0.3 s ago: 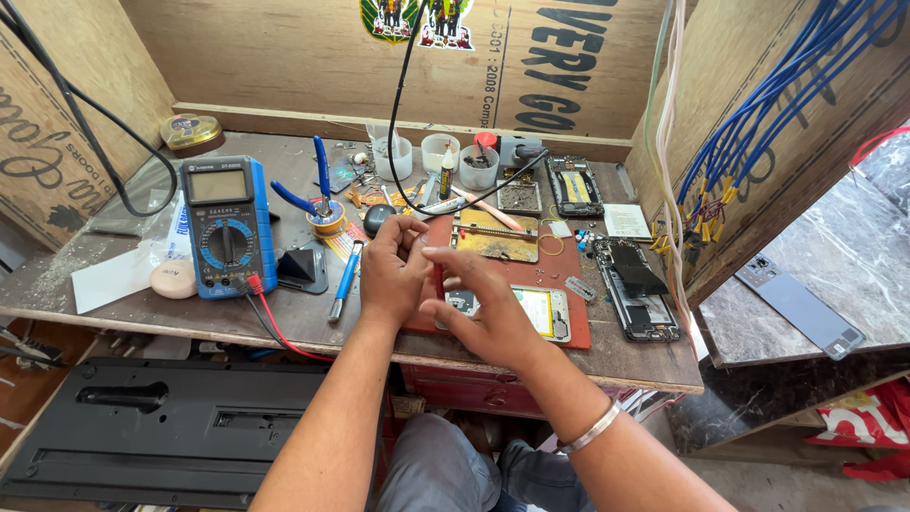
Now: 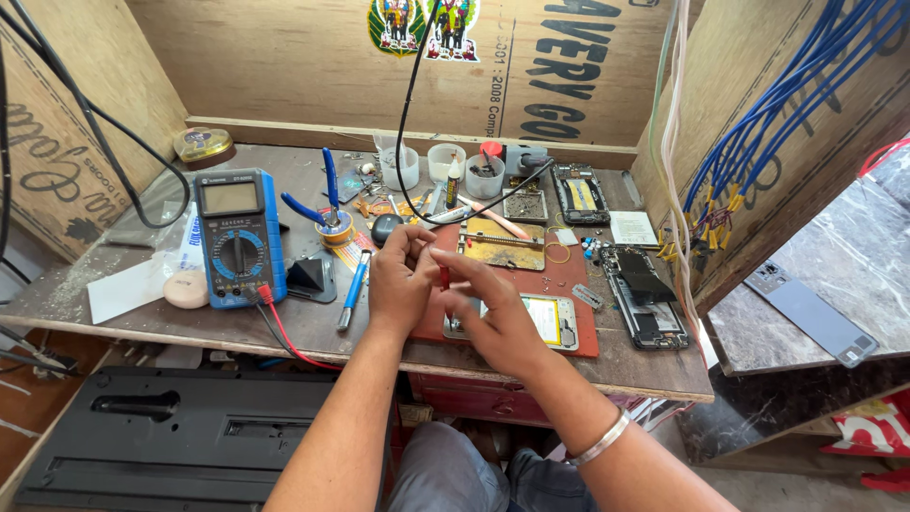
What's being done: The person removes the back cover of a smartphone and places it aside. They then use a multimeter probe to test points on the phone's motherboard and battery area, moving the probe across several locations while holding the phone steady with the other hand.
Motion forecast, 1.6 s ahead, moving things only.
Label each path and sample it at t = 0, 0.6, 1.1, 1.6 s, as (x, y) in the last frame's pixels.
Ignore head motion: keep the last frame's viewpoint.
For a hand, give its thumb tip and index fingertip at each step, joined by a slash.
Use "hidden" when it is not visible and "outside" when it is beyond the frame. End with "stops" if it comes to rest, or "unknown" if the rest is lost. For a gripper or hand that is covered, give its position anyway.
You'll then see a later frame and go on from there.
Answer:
small red screwdriver: (444, 280) (456, 286) (460, 286) (485, 287)
right hand: (443, 303)/(438, 257) (455, 294)/(449, 256) (449, 309)/(456, 253) (484, 309)/(492, 253)

